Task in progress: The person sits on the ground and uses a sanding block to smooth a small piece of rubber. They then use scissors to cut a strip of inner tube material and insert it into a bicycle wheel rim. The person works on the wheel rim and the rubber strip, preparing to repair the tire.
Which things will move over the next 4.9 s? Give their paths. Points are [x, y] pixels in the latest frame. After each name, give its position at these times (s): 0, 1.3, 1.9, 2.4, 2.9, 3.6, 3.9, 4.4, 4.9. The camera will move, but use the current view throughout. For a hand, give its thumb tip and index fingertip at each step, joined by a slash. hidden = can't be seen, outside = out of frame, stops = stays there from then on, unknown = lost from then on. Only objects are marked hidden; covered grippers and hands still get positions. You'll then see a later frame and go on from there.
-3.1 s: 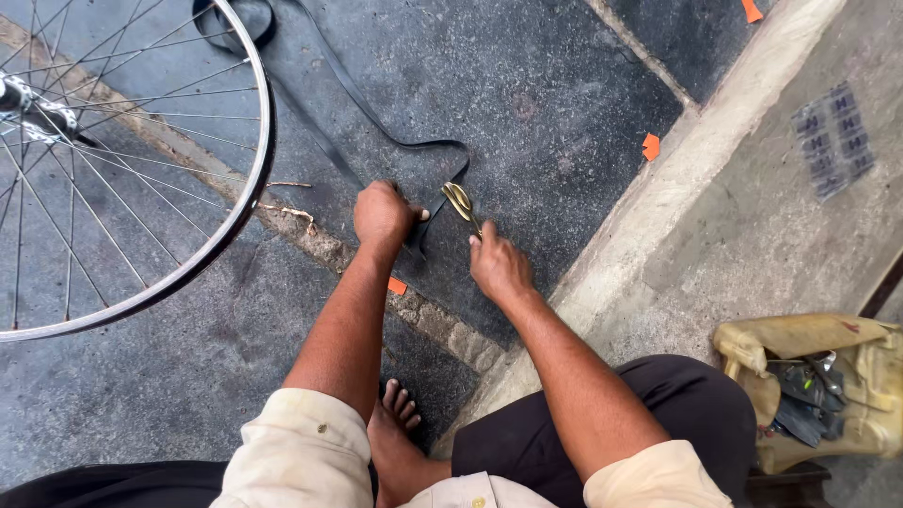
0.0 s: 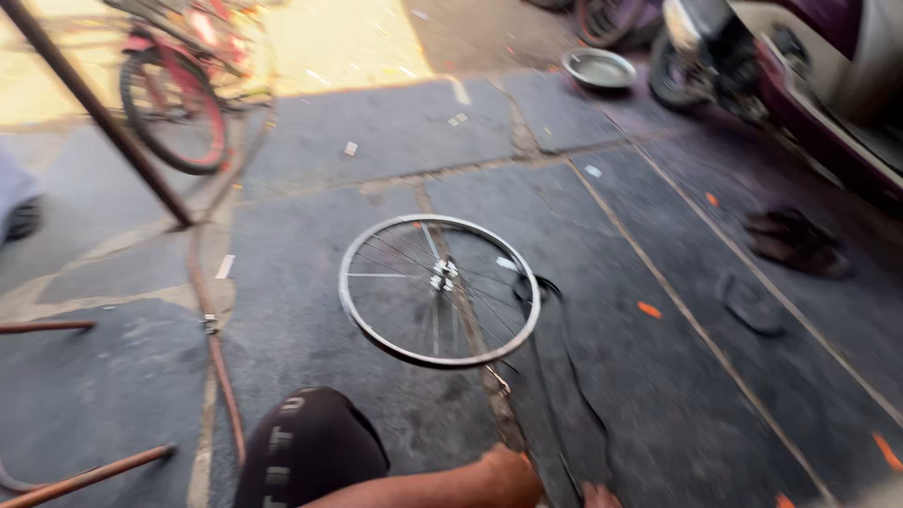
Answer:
black rubber strip: [576, 395] [602, 455] [609, 464] [610, 458] [608, 479] [615, 443] [616, 443] [616, 454] [622, 464]
left hand: [518, 502]/[525, 491] [580, 405]/[602, 398] [588, 420]/[605, 410] [594, 425]/[611, 419] [607, 433]/[601, 457] [622, 466]/[632, 454] [627, 475]/[634, 462] [621, 480]/[627, 470] [609, 478]/[614, 467]
right hand: [603, 503]/[611, 496] outside/[589, 492] [610, 488]/[609, 480] [609, 486]/[617, 469] [634, 470]/[638, 463] [641, 493]/[636, 484] [637, 491]/[632, 491] [628, 496]/[637, 489] outside/[654, 497]

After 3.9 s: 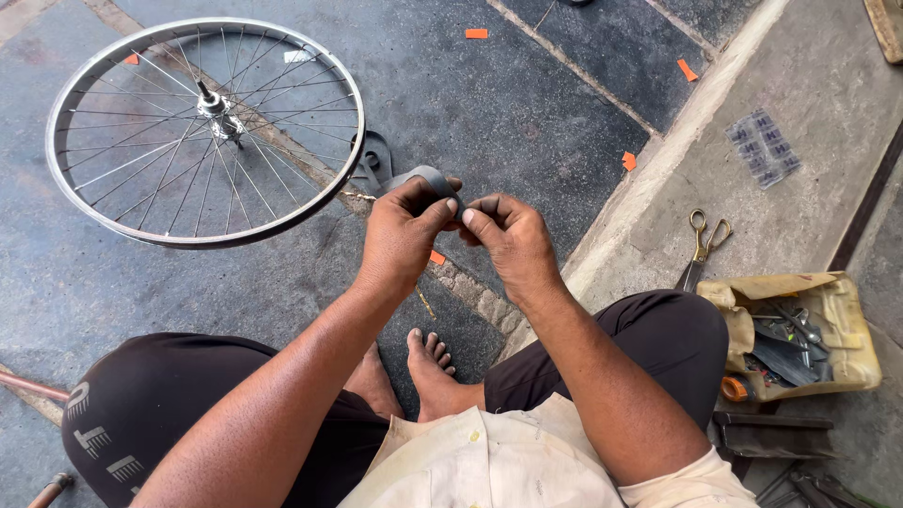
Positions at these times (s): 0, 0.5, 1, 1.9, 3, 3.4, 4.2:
brass-handled scissors: [700, 251] [700, 251] [700, 251] [711, 247] [685, 218] [688, 219] [430, 180]
black rubber strip: [433, 181] [436, 192] [444, 198] [436, 196] [397, 173] [372, 131] [357, 108]
left hand: [453, 205]/[456, 188] [451, 212]/[455, 200] [440, 218]/[443, 204] [425, 223]/[432, 217] [405, 183]/[408, 166] [387, 145]/[390, 122] [388, 130]/[379, 107]
right hand: [467, 214]/[465, 215] [458, 225]/[463, 213] [469, 244]/[477, 212] [695, 252]/[683, 247] [689, 242]/[699, 230] [666, 243]/[696, 240] [410, 248]/[457, 191]

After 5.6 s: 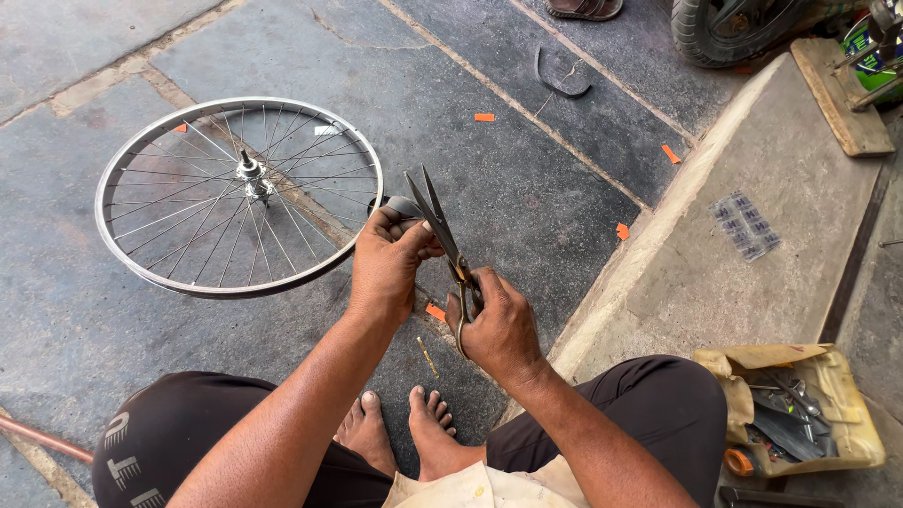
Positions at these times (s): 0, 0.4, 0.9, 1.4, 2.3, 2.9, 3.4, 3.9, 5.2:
brass-handled scissors: [459, 268] [597, 236] [693, 293] [687, 297] stops
black rubber strip: [404, 209] [421, 215] [452, 258] [458, 282] [497, 255] [613, 229] [631, 275] [564, 318] [590, 179]
spoked metal bicycle wheel: [246, 190] [246, 190] [246, 190] [246, 190] [246, 190] [223, 170] [367, 238] [384, 257] [493, 281]
left hand: [428, 221]/[418, 210] [428, 225]/[424, 225] [452, 263]/[458, 266] [462, 292]/[461, 299] [283, 254]/[293, 276] [199, 186]/[160, 179] [353, 140]/[319, 136] [403, 313]/[378, 282] [504, 282]/[498, 308]
right hand: [450, 297]/[468, 284] [574, 266]/[606, 262] [664, 319]/[703, 319] [542, 285]/[545, 275] [549, 263]/[550, 260] [694, 233]/[698, 217] [645, 270]/[661, 231] [609, 295]/[656, 245] [644, 101]/[632, 61]

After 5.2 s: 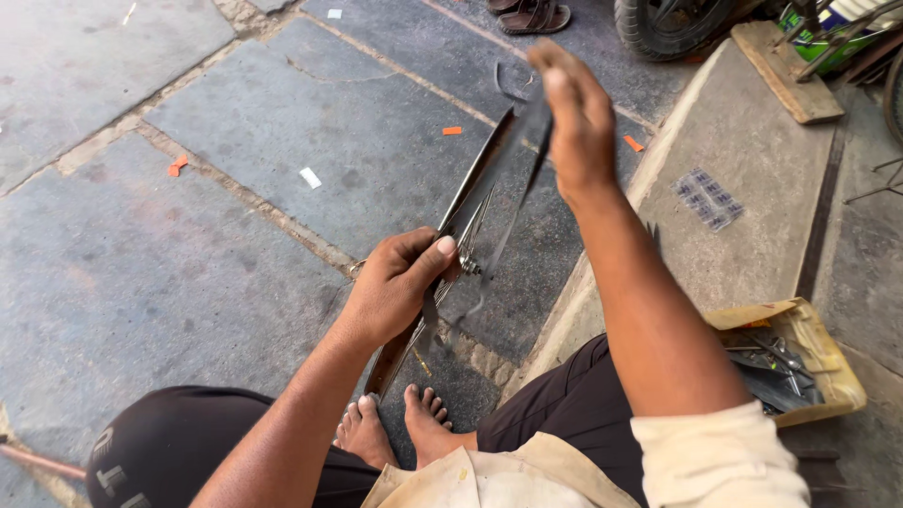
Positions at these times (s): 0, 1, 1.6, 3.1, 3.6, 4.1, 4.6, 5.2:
black rubber strip: [515, 148] [450, 202] [436, 219] [420, 233] [447, 186] [496, 169] [460, 184] [445, 202]
spoked metal bicycle wheel: [451, 254] [452, 237] [446, 246] [433, 260] [435, 264] [430, 252] [436, 262] [431, 262]
left hand: [450, 242]/[452, 271] [388, 312]/[403, 347] [361, 327]/[371, 357] [315, 351]/[313, 335] [404, 225]/[402, 239] [391, 221]/[395, 258] [398, 242]/[395, 280] [385, 261]/[375, 297]
right hand: [551, 79]/[539, 50] [523, 95]/[501, 91] [527, 100]/[508, 103] [514, 102]/[503, 111] [513, 105]/[496, 117] [587, 154]/[570, 122] [518, 120]/[505, 105] [518, 132]/[508, 122]

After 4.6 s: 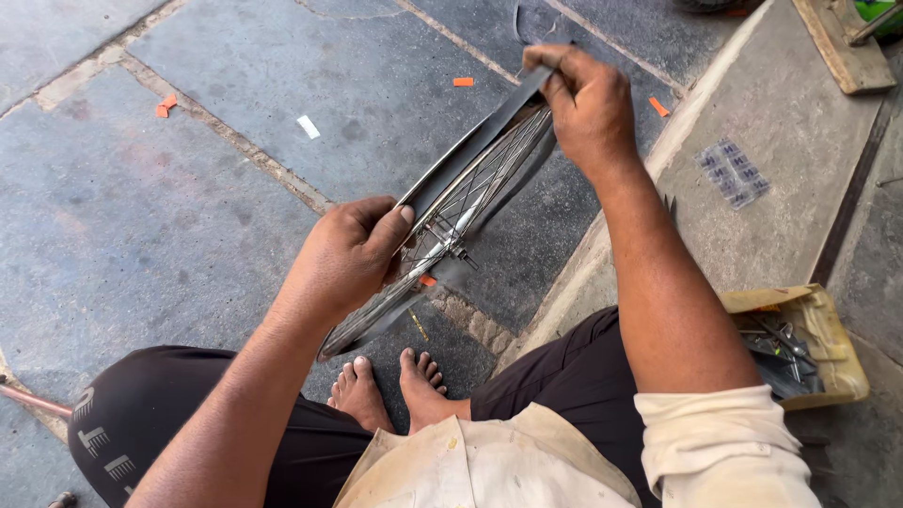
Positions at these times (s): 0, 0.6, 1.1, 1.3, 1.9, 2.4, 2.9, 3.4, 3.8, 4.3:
black rubber strip: [477, 144] [459, 164] [419, 94] [322, 47] [214, 22] [209, 46] [355, 41] [439, 207] [461, 202] [452, 159]
spoked metal bicycle wheel: [444, 229] [439, 228] [439, 209] [417, 188] [385, 186] [382, 163] [404, 152] [440, 152] [459, 154] [452, 140]
left hand: [407, 208]/[403, 249] [392, 229]/[381, 267] [286, 229]/[299, 267] [171, 240]/[204, 265] [89, 278]/[148, 297] [29, 267]/[115, 300] [335, 123]/[358, 158] [430, 60]/[439, 84] [463, 60]/[466, 74] [425, 36]/[438, 53]
right hand: [544, 70]/[531, 51] [541, 84]/[531, 72] [612, 30]/[601, 19] [614, 55]/[604, 48] [525, 163]/[516, 158] [428, 277]/[420, 283] [416, 306]/[408, 305] [448, 282]/[437, 297] [457, 294]/[450, 300] [453, 272]/[462, 274]

